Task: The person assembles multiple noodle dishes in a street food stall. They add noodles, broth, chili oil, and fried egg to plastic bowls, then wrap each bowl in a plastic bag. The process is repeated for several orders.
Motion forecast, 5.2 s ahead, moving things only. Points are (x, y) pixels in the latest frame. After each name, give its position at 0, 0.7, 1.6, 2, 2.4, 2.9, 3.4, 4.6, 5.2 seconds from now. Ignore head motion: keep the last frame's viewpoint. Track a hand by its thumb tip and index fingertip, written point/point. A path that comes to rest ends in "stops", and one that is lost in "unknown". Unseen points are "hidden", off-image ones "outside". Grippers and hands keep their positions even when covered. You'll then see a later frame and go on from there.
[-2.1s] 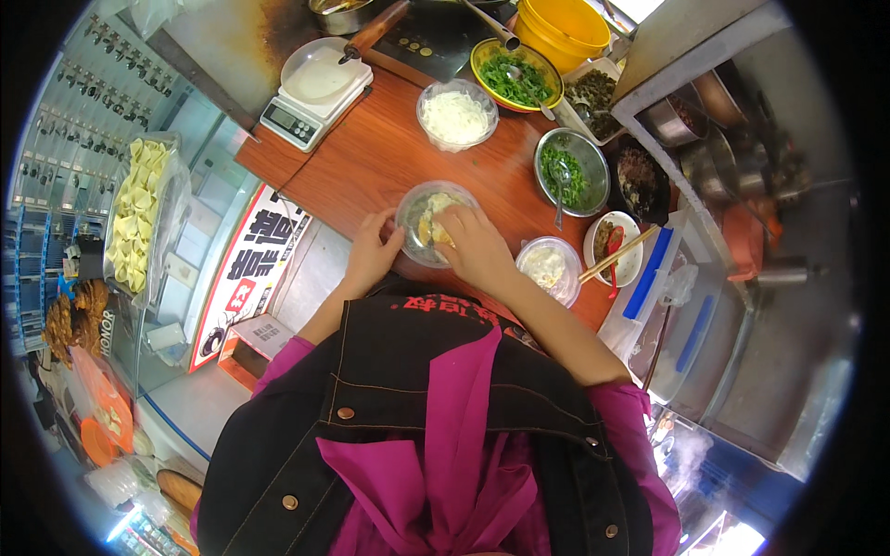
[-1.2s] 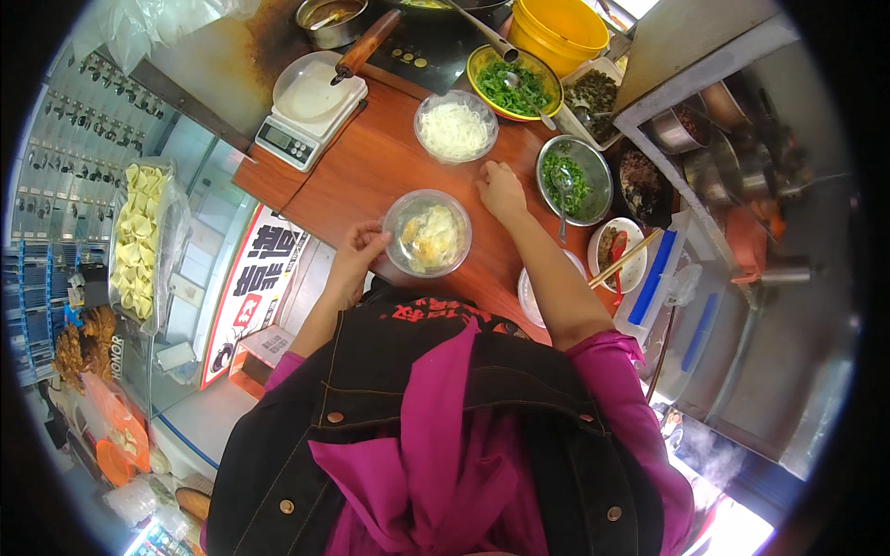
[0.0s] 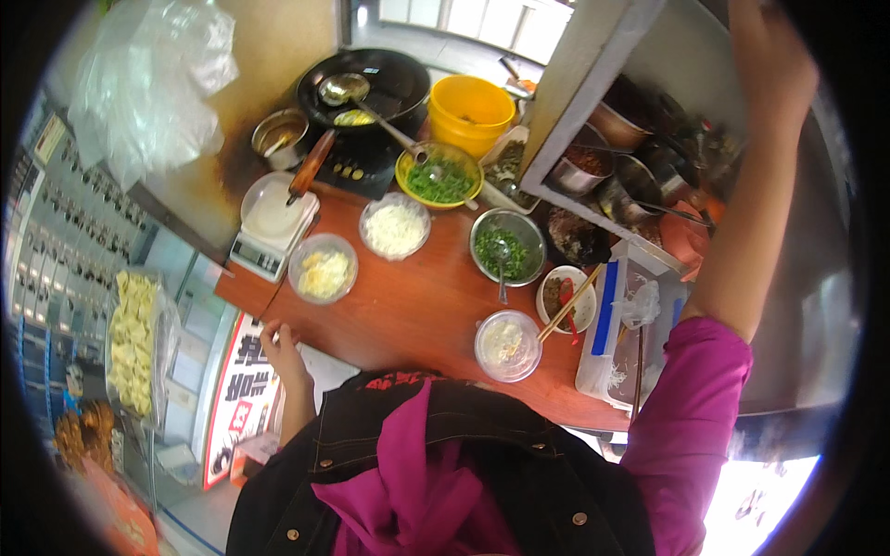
clear plastic bowl of noodles: (395, 227) (401, 239) (422, 294) (415, 285) (499, 263) (603, 265) (658, 274) (670, 273) (673, 276)
left hand: (283, 325)/(277, 321) (370, 309)/(375, 306) (387, 303)/(385, 297) (380, 296)/(397, 288) (449, 270)/(471, 260) (568, 254)/(580, 257) (632, 264)/(632, 272) (651, 259)/(642, 271) (654, 262)/(645, 271)

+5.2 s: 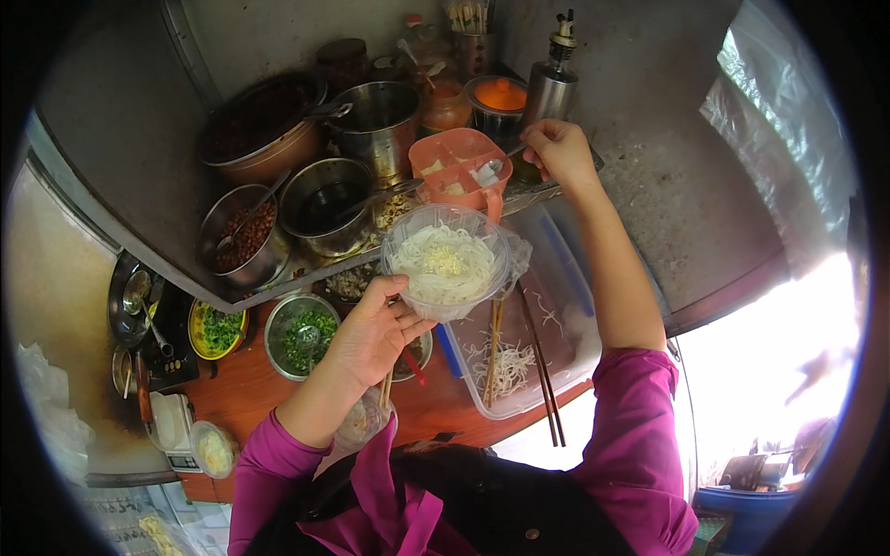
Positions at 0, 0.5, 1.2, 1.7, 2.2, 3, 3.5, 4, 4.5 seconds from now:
clear plastic bowl of noodles: (445, 261) (448, 261) (415, 297) (334, 310) (332, 305) (349, 305) (395, 265) (421, 230) (363, 266)
small metal seasoning spoon: (502, 161) (516, 157) (466, 183) hidden hidden hidden hidden hidden hidden
long-handled metal sauce ladle: (385, 193) (385, 193) (385, 193) (359, 186) (375, 279) hidden hidden hidden hidden
long-handled metal oil ladle: (330, 111) (330, 111) (330, 111) (330, 111) (349, 108) (373, 104) (402, 91) (462, 127) (430, 200)
left hand: (397, 275)/(419, 272) (399, 274)/(423, 271) (364, 322)/(391, 310) (292, 344)/(316, 333) (288, 336)/(314, 323) (301, 339)/(333, 323) (337, 294)/(374, 281) (366, 241)/(402, 246) (309, 293)/(345, 278)
right hand: (529, 135)/(524, 143) (547, 133)/(540, 139) (471, 175)/(474, 138) (362, 190)/(360, 185) (453, 291)/(445, 277) (404, 102)/(399, 101) (440, 64)/(434, 67) (558, 94)/(541, 95) (564, 143)/(538, 139)

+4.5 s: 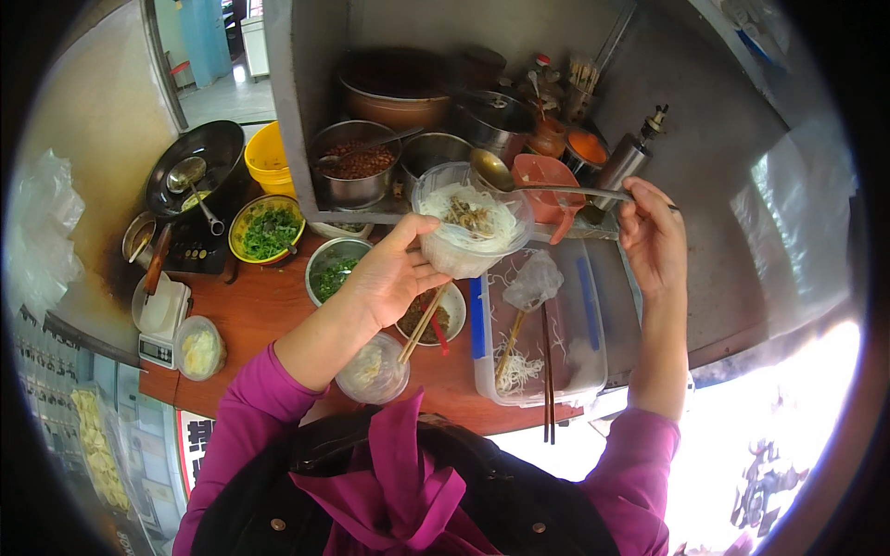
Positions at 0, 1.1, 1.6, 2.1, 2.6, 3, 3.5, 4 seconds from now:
clear plastic bowl of noodles: (471, 220) (509, 193) (511, 199) (347, 273) (271, 332) (284, 340) (291, 351) (279, 344)
pair of light wooden chopsticks: (423, 322) (423, 322) (423, 322) (423, 322) (422, 312) (343, 342) (339, 356) (306, 354)
long-handled metal oil ladle: (553, 188) (573, 99) (602, 129) (497, 103) hidden hidden hidden hidden
left hand: (429, 218)/(442, 227) (469, 178)/(485, 204) (472, 186)/(486, 206) (299, 296)/(328, 288) (238, 357)/(257, 345) (258, 364)/(263, 342) (258, 368)/(272, 354) (245, 362)/(265, 350)
right hand: (643, 188)/(627, 180) (609, 94)/(599, 90) (647, 156)/(639, 146) (558, 103)/(558, 96) (430, 323)/(424, 318) (393, 332)/(384, 322) (347, 329)/(339, 338) (315, 321)/(318, 326)

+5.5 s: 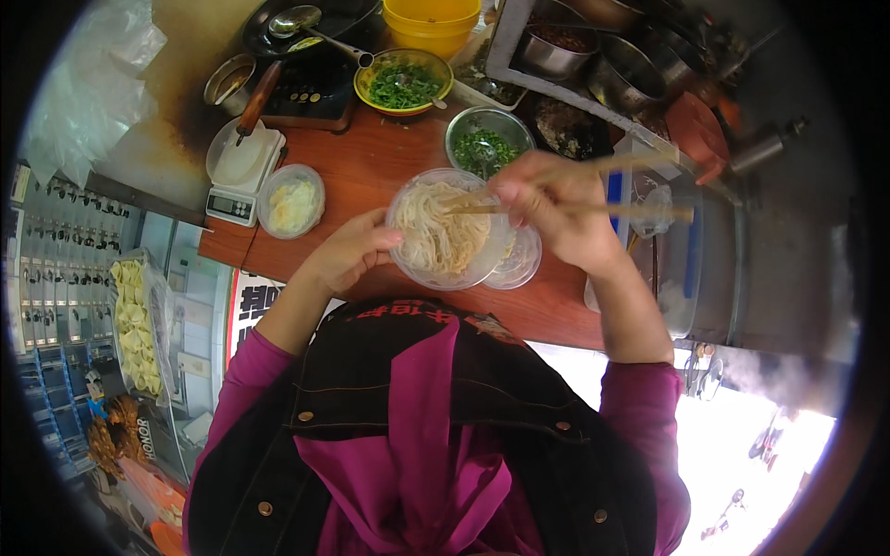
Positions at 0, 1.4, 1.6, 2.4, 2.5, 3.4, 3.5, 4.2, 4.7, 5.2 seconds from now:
clear plastic bowl of noodles: (448, 228) (441, 220) (432, 205) (447, 209) (444, 203) (460, 199) (463, 206) (434, 198) (390, 187) (397, 173)
pair of light wooden chopsticks: (563, 192) (542, 186) (535, 241) (541, 174) (543, 175) (543, 212) (562, 182) (586, 244) (577, 178) (577, 178)
left hand: (397, 230)/(412, 214) (394, 222)/(408, 220) (390, 214)/(410, 213) (400, 211)/(418, 214) (399, 206)/(415, 212) (413, 210)/(428, 196) (419, 214)/(427, 201) (389, 203)/(415, 199) (353, 204)/(370, 202) (358, 196)/(370, 191)
right hand: (505, 188)/(501, 191) (525, 163)/(511, 178) (491, 221)/(490, 218) (510, 157)/(501, 170) (513, 159)/(502, 173) (508, 191)/(514, 190) (534, 168)/(528, 183) (589, 219)/(589, 215) (539, 177)/(529, 160) (523, 80)/(519, 73)

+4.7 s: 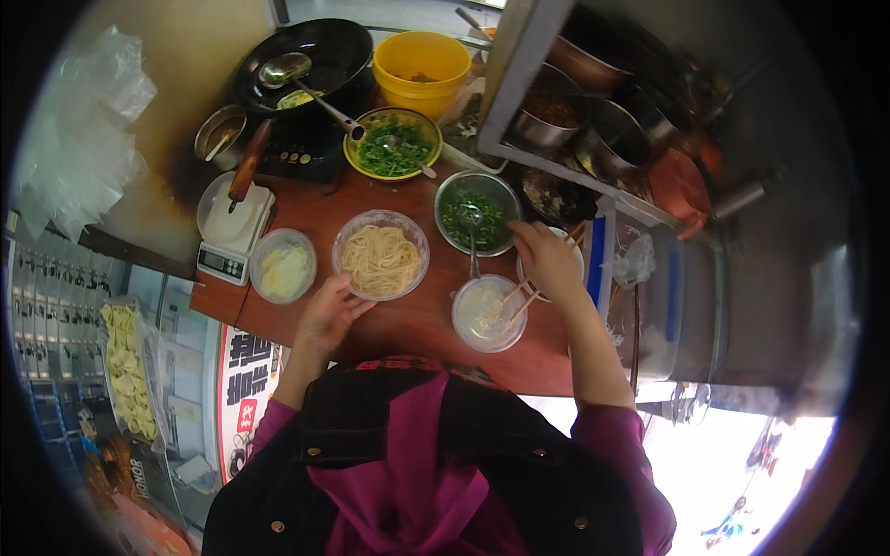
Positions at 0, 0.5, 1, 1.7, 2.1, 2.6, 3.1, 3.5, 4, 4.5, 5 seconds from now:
clear plastic bowl of noodles: (381, 256) (387, 241) (357, 241) (289, 203) (279, 159) (265, 83) (336, 55) (389, 48) (356, 49) (304, 90) (515, 197)
metal pickle serving spoon: hidden hidden hidden hidden (405, 77) (404, 76) (431, 54) (414, 11) (441, 25) hidden hidden
left hand: (346, 274)/(360, 269) (350, 265)/(361, 258) (315, 257)/(331, 246) (235, 227)/(266, 210) (220, 184)/(255, 171) (217, 111)/(251, 106) (308, 44)/(323, 66) (367, 28)/(378, 45) (332, 36)/(344, 58) (233, 115)/(285, 109) (455, 198)/(476, 198)
right hand: (525, 242)/(515, 226) (509, 136)/(504, 128) (412, 104)/(411, 100) (430, 70)/(435, 68) (418, 69)/(423, 67) (418, 86)/(424, 86) (444, 66)/(455, 69) (440, 46)/(451, 38) (448, 59)/(455, 58) (435, 165)/(433, 168) (519, 113)/(518, 103)

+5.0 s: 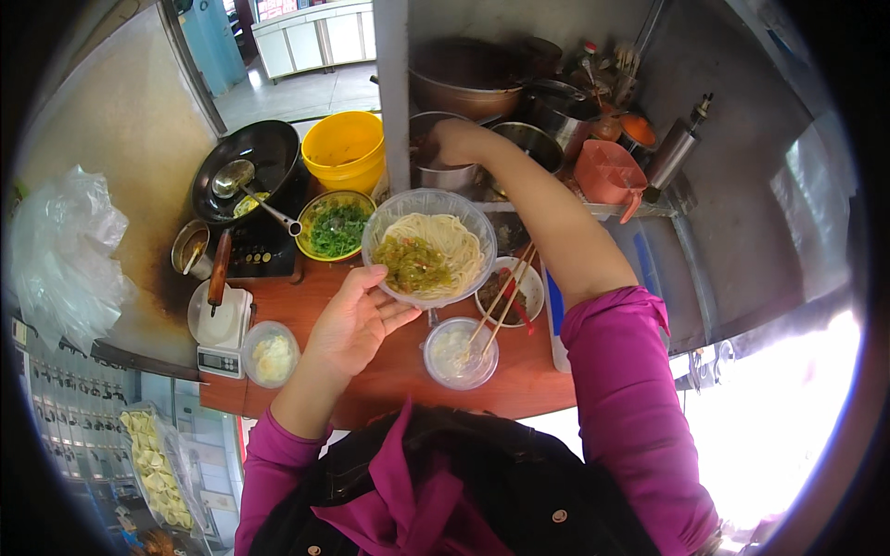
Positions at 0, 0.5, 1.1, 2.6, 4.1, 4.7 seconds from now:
clear plastic bowl of noodles: (428, 247) (459, 216) (458, 217) (471, 116) (469, 103) (470, 103)
large black-handled chili spoon: hidden (540, 87) (525, 55) (556, 103) (551, 87) (553, 79)
left hand: (372, 265)/(399, 258) (418, 229)/(427, 233) (409, 235)/(428, 233) (439, 113)/(448, 140) (442, 101)/(445, 128) (443, 102)/(446, 128)
right hand: (433, 165)/(432, 155) (452, 143)/(442, 138) (539, 64)/(538, 65) (623, 155)/(630, 127) (617, 137)/(617, 127) (621, 133)/(620, 120)

